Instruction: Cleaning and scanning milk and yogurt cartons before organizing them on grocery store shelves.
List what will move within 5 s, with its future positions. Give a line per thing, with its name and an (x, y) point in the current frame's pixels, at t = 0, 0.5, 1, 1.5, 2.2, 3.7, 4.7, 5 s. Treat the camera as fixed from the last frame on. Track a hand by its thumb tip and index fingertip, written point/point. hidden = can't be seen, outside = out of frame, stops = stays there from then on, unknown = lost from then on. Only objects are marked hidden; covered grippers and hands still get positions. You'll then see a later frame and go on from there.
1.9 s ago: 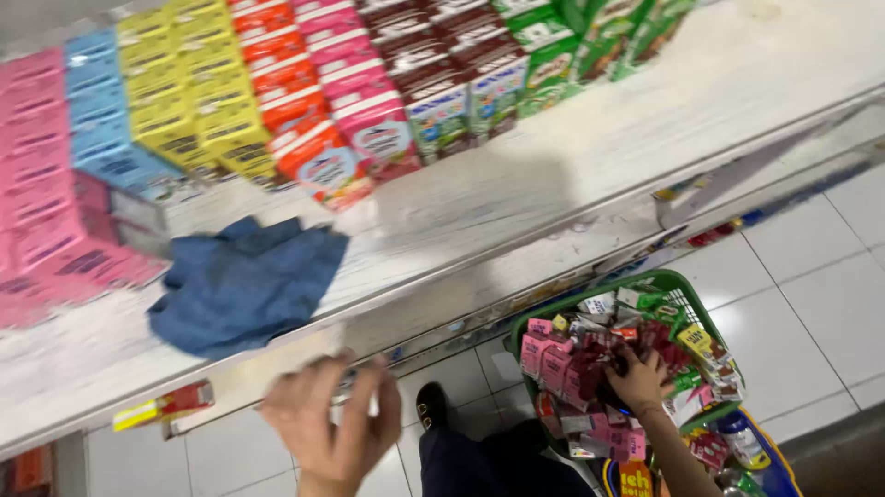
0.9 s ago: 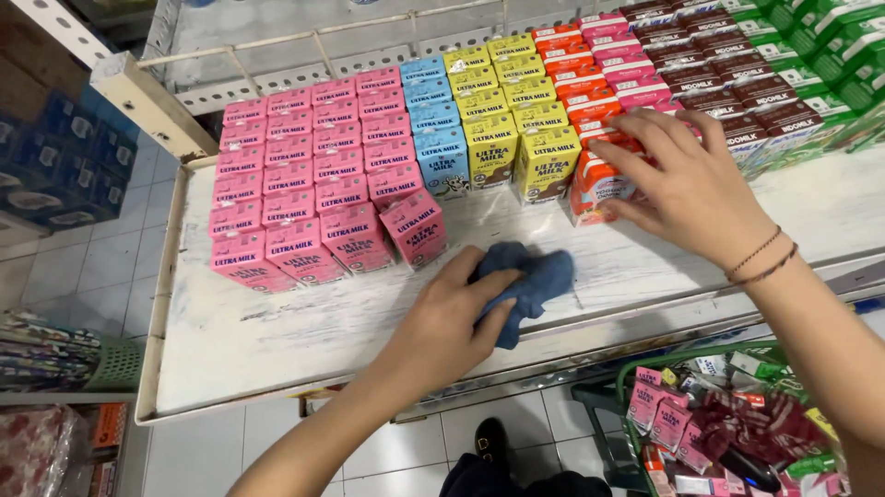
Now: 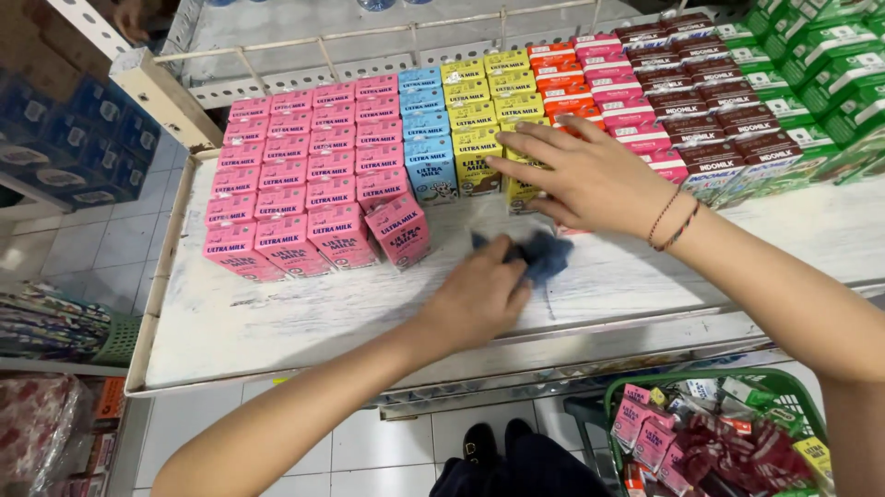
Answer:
blue cloth: (536, 255) (570, 315) (591, 300) (530, 248) (481, 287) (279, 174) (248, 255) (238, 397)
left hand: (519, 280)/(516, 255) (549, 327)/(543, 318) (588, 342)/(585, 327) (508, 279)/(506, 216) (458, 315)/(488, 282) (263, 180)/(269, 161) (238, 276)/(249, 239) (219, 403)/(230, 395)
right hand: (533, 216)/(491, 162) (531, 205)/(487, 159) (530, 205)/(492, 158) (566, 266)/(561, 189) (554, 310)/(498, 281) (370, 276)/(350, 239) stops

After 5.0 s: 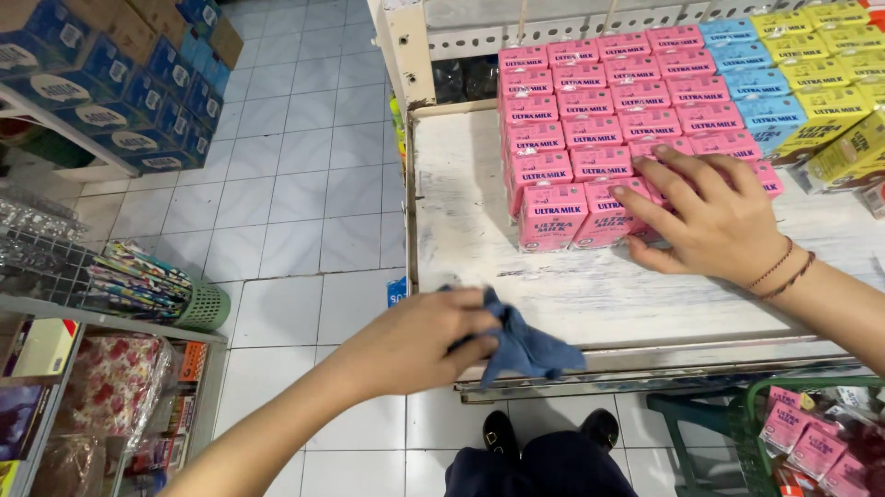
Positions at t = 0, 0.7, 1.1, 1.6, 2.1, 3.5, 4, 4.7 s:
blue cloth: (523, 345) (529, 319) (673, 290) (782, 277) (607, 274) (733, 246) (884, 270) outside
left hand: (492, 351)/(486, 344) (512, 347)/(520, 308) (672, 309)/(686, 280) (668, 308)/(709, 267) (552, 314)/(586, 279) (701, 193)/(736, 143) (838, 314)/(875, 288) outside
right hand: (626, 235)/(619, 188) (565, 312)/(516, 293) (737, 296)/(675, 275) (798, 260)/(803, 240) (701, 286)/(635, 285) outside/(814, 241) outside outside

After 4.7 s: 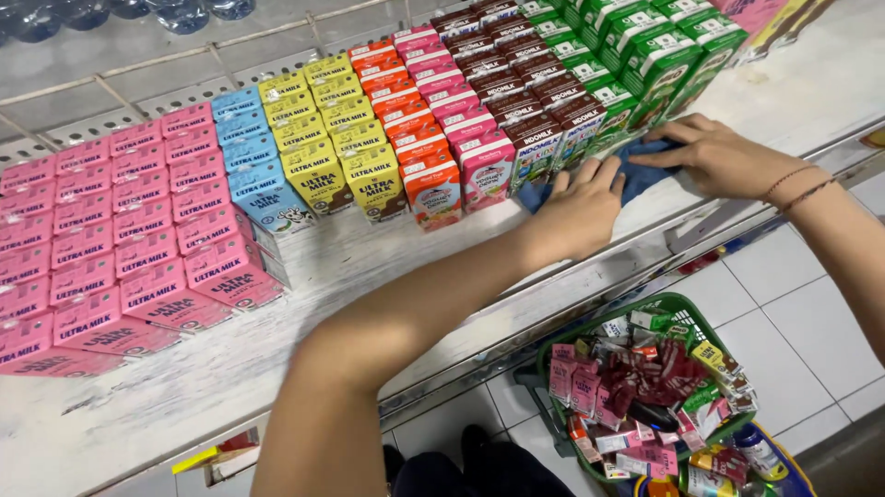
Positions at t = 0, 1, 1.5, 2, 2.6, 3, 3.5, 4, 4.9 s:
blue cloth: (629, 168) (598, 214) (392, 335) (193, 432) (48, 385) (56, 259) (60, 239) (81, 434) (498, 237)
left hand: (602, 215)/(616, 177) (585, 281)/(596, 245) (335, 411)/(350, 372) outside/(153, 474) (28, 429)/(27, 377) (67, 295)/(84, 263) (41, 258)/(69, 241) outside/(79, 435) (500, 293)/(495, 249)
right hand: (685, 179)/(627, 166) (652, 232)/(645, 222) (432, 342)/(427, 332) (252, 445)/(235, 432) (81, 469)/(78, 412) (93, 358)/(120, 320) (95, 279)/(109, 264) (158, 433)/(142, 429) (590, 229)/(523, 229)

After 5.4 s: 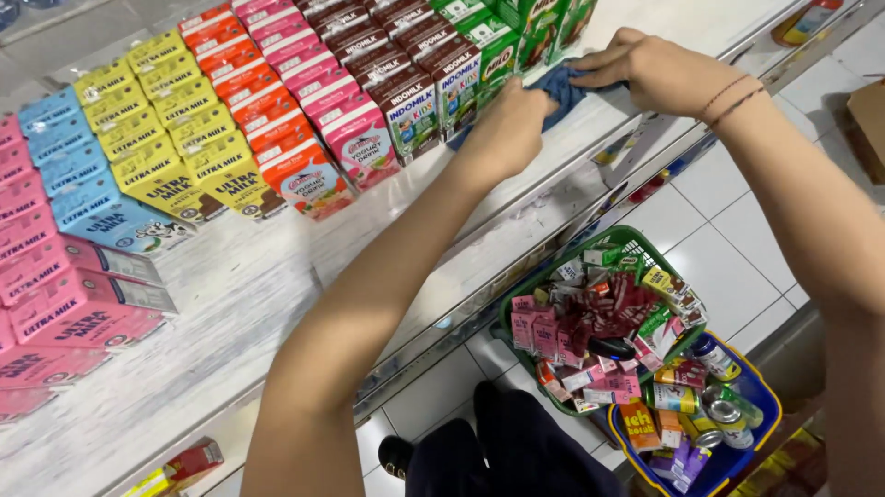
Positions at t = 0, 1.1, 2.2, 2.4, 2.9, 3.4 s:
blue cloth: (557, 91) (331, 350) (580, 362) stops
red checked cloth: (611, 306) (611, 306) (611, 306) (611, 306) (582, 304) (614, 318)
left hand: (537, 128)/(561, 111) (339, 392)/(359, 359) (431, 436)/(432, 417) (434, 435)/(432, 414) (451, 425)/(448, 405) (536, 361)/(513, 300)
right hand: (637, 92)/(574, 86) (402, 363)/(380, 326) (573, 335)/(619, 318) (573, 314)/(623, 311) (596, 298)/(601, 293) (662, 299)/(668, 283)

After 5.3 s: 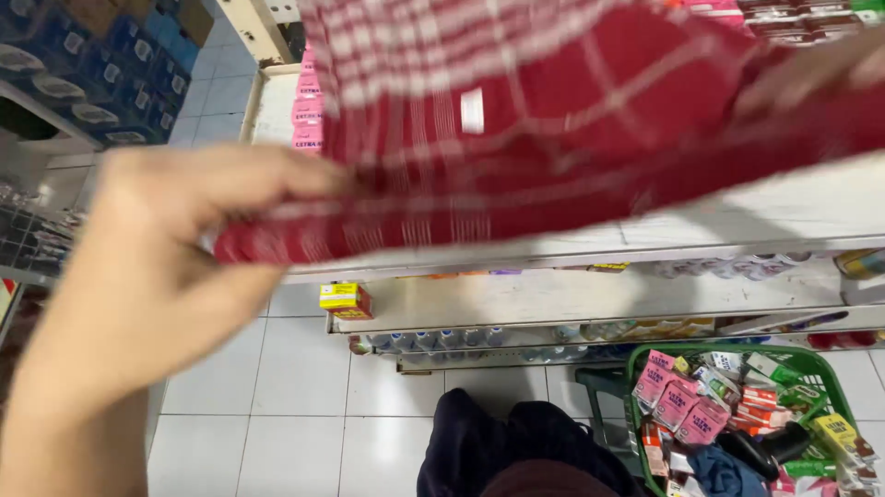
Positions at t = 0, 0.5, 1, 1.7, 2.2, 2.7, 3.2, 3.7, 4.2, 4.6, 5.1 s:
red checked cloth: (539, 124) (508, 232) (447, 229) (308, 247) (296, 224) (302, 162) (306, 186) (392, 231) (563, 218) (722, 212) outside
left hand: (298, 238)/(346, 191) (427, 263)/(432, 201) (425, 278)/(437, 235) (283, 254)/(290, 211) (320, 190)/(325, 147) (334, 121)/(350, 80) (314, 165)/(328, 127) (388, 284)/(344, 225) (566, 282)/(551, 222) (707, 283)/(723, 245) outside
right hand: (759, 133)/(714, 121) (584, 238)/(568, 177) (489, 284)/(464, 233) (366, 311)/(344, 279) (272, 312)/(270, 246) (255, 229)/(269, 166) (319, 261)/(275, 237) (462, 276)/(453, 276) (633, 256)/(585, 250) (794, 254)/(753, 262) outside

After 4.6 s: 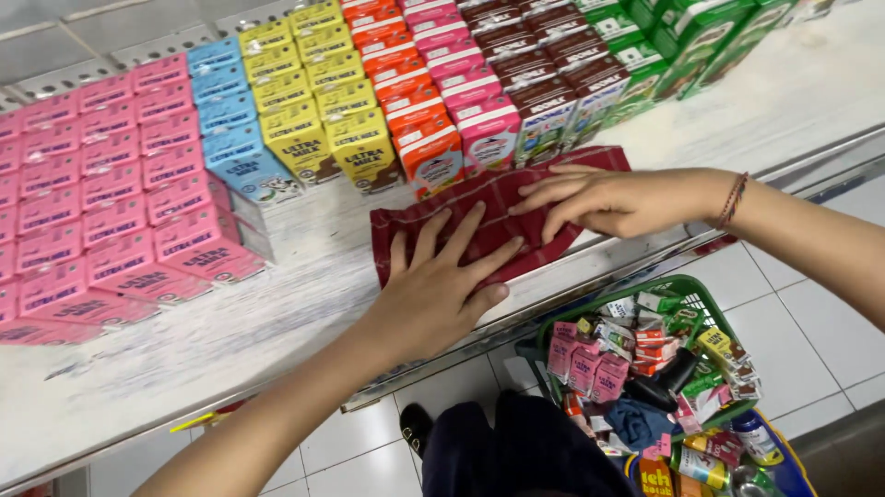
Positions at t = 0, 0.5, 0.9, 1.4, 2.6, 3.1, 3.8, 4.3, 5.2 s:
red checked cloth: (498, 218) (653, 157) (675, 143) (570, 224) (464, 272) (183, 392) (182, 481) (365, 343) (232, 412)
left hand: (506, 292)/(516, 244) (683, 213)/(675, 170) (676, 190)/(681, 153) (554, 258)/(553, 264) (423, 341)/(460, 325) (160, 443)/(168, 437) outside/(159, 477) (336, 405)/(326, 365) (118, 327)/outside
right hand: (586, 227)/(555, 246) (728, 158)/(688, 165) (745, 149)/(703, 150) (624, 215)/(594, 196) (490, 283)/(489, 278) (228, 408)/(181, 416) outside (374, 355)/(356, 343) (258, 244)/(243, 140)

